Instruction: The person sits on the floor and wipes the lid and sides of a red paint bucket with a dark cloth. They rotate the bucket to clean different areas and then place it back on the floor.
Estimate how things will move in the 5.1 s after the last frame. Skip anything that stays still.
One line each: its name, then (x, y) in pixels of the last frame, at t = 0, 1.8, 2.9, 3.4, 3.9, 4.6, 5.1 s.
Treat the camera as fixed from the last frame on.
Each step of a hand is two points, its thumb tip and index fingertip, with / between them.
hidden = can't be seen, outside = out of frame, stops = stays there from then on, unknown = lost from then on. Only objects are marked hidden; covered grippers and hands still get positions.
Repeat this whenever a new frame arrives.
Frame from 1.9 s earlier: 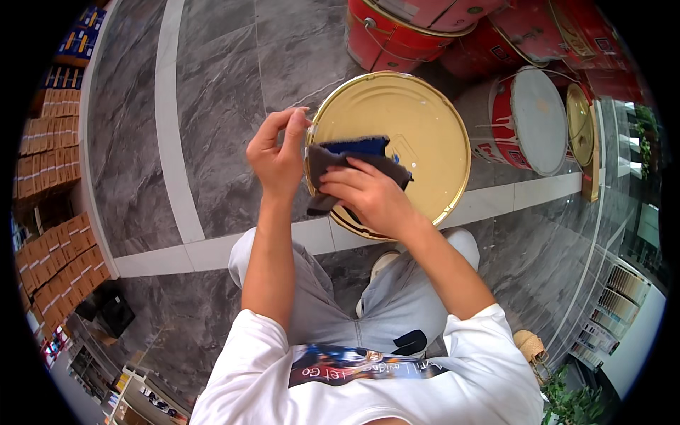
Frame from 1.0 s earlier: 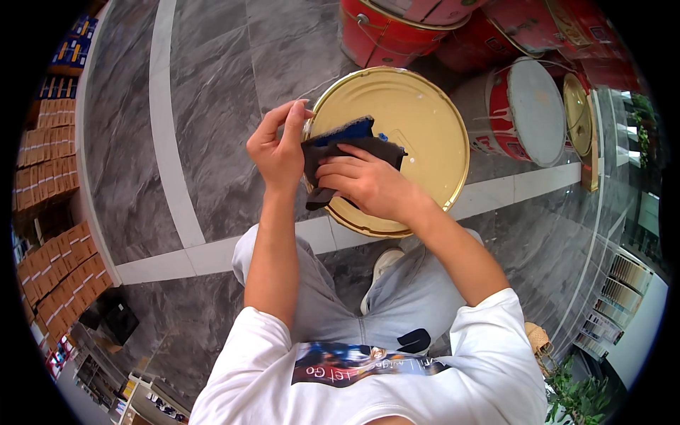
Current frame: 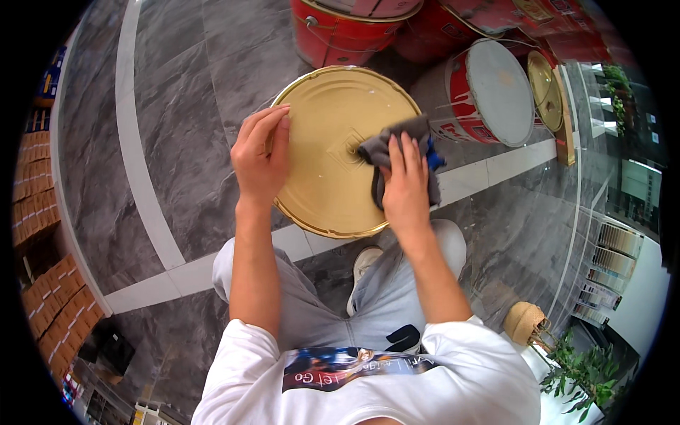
dark grey and blue cloth: (404, 159) (344, 85) (411, 137) (314, 165) (383, 121) (307, 126) (311, 173)
left hand: (283, 119)/(286, 109) (262, 119)/(265, 107) (257, 116)/(260, 109) (292, 128)/(293, 120) (293, 129)/(296, 119) (280, 125)/(283, 116) (255, 114)/(255, 109)
right hand: (382, 168)/(393, 139) (324, 80)/(323, 62) (406, 149)/(403, 120) (297, 194)/(279, 168) (374, 141)/(363, 109) (281, 149)/(273, 114) (302, 209)/(287, 166)

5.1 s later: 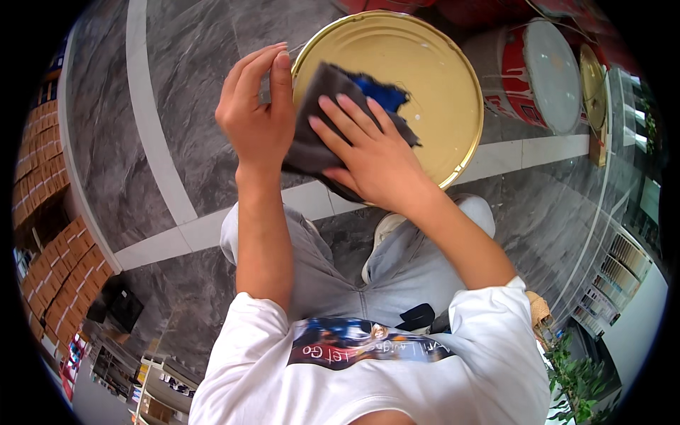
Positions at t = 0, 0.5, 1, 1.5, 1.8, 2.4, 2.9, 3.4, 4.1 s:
dark grey and blue cloth: (345, 127) (349, 106) (405, 53) (425, 160) (433, 106) (346, 126) (361, 68) (429, 152) (336, 109)
left hand: (284, 55)/(284, 49) (315, 65)/(313, 58) (306, 64)/(307, 56) (318, 67)/(319, 60) (347, 87)/(351, 76) (298, 58)/(297, 49) (304, 57)/(306, 49) (329, 77)/(330, 69) (364, 110)/(349, 69)
right hand: (331, 168)/(318, 118) (323, 146)/(308, 107) (385, 66)/(390, 30) (405, 168)/(430, 134) (408, 111)/(435, 79) (318, 163)/(305, 124) (335, 94)/(326, 55) (407, 154)/(439, 123) (381, 137)/(358, 107)

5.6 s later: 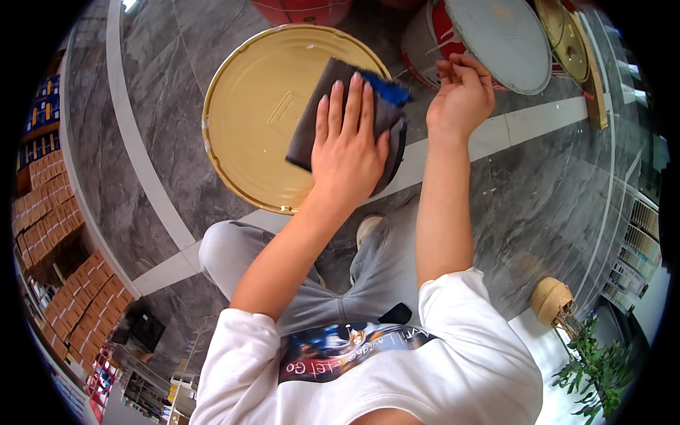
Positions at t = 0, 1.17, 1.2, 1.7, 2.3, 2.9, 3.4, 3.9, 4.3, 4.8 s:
dark grey and blue cloth: (348, 124) (349, 89) (345, 81) (226, 89) (324, 157) (318, 82) (343, 150) (297, 74) (341, 162) (292, 71)
left hand: (382, 133)/(365, 87) (382, 90)/(369, 50) (378, 81)/(361, 41) (241, 74)/(218, 49) (355, 180)/(359, 135) (352, 89)/(357, 50) (365, 168)/(387, 130) (328, 79)/(337, 45) (359, 185)/(385, 147) (314, 75)/(329, 38)
right hand: (459, 67)/(462, 58) (452, 64)/(452, 58) (453, 65)/(454, 60) (440, 57)/(441, 53) (434, 55)/(434, 50) (442, 61)/(441, 57) (415, 50)/(392, 57) (441, 51)/(428, 51) (445, 55)/(439, 53) (434, 53)/(429, 51)

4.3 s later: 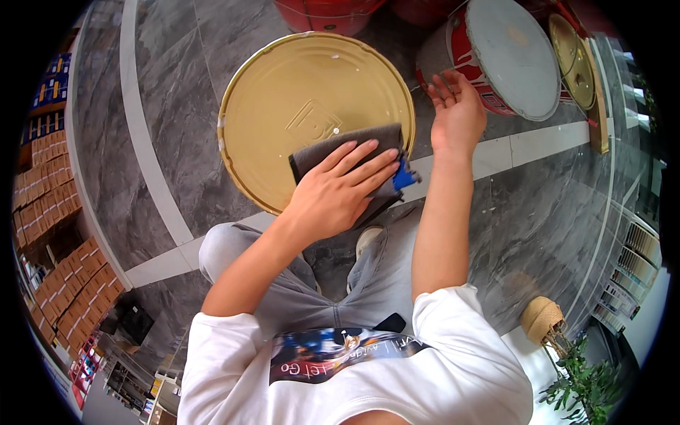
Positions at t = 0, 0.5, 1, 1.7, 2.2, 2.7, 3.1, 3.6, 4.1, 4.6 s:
dark grey and blue cloth: (353, 173) (313, 78) (326, 185) (282, 138) (279, 139) (264, 118) (272, 183) (363, 155) (316, 80) (258, 97)
left hand: (368, 197)/(397, 163) (335, 85)/(354, 50) (335, 216)/(367, 184) (305, 152)/(317, 111) (298, 157)/(311, 113) (278, 127)/(274, 84) (292, 206)/(290, 164) (382, 180)/(406, 142) (340, 86)/(350, 49) (274, 84)/(255, 53)
right hand: (462, 77)/(455, 74) (452, 74)/(446, 72) (437, 69)/(431, 66) (442, 74)/(438, 69) (453, 75)/(449, 72) (458, 79)/(454, 75) (459, 78)/(455, 75) (469, 81)/(465, 77) stops

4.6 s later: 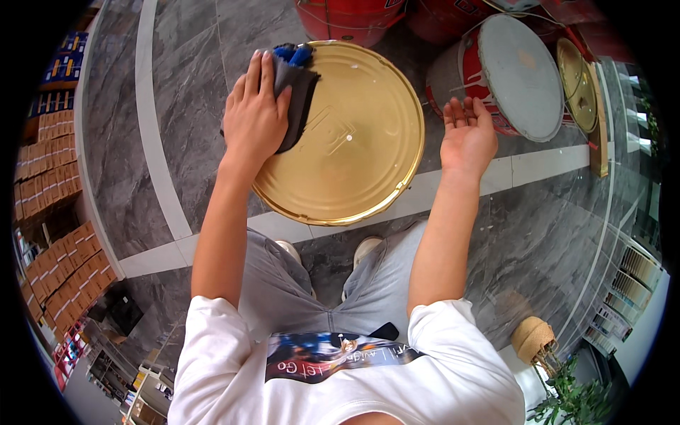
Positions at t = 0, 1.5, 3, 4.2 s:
dark grey and blue cloth: (273, 99) (316, 65) (378, 200) (351, 221)
left hand: (290, 87)/(274, 55) (333, 51)/(325, 31) (384, 222)/(408, 196) (357, 243)/(380, 220)
right hand: (478, 102)/(471, 98) (460, 87)/(451, 86) (476, 91)/(470, 88) (455, 84)/(450, 80)

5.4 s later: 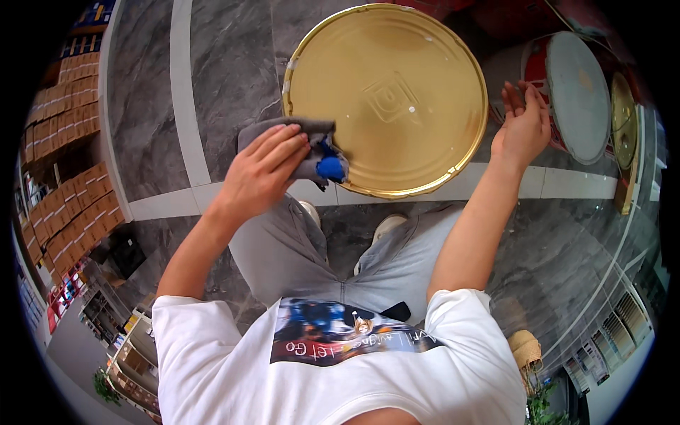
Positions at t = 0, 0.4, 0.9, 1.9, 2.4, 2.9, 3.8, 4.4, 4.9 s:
dark grey and blue cloth: (292, 152) (329, 186) (287, 74) (420, 37) (304, 62) (366, 31) (418, 58) (302, 72) (431, 89)
left hand: (286, 175)/(306, 141) (322, 196)/(337, 179) (282, 84)/(307, 55) (444, 50)/(461, 30) (300, 61)/(296, 37) (385, 26)/outside (429, 67)/(454, 54) (307, 77)/(311, 46) (452, 105)/(464, 85)
right hand: (531, 90)/(526, 85) (528, 87)/(523, 81) (531, 92)/(526, 86) (547, 110)/(544, 106) (545, 110)/(543, 105) (547, 111)/(544, 105) (554, 120)/(550, 112) stops

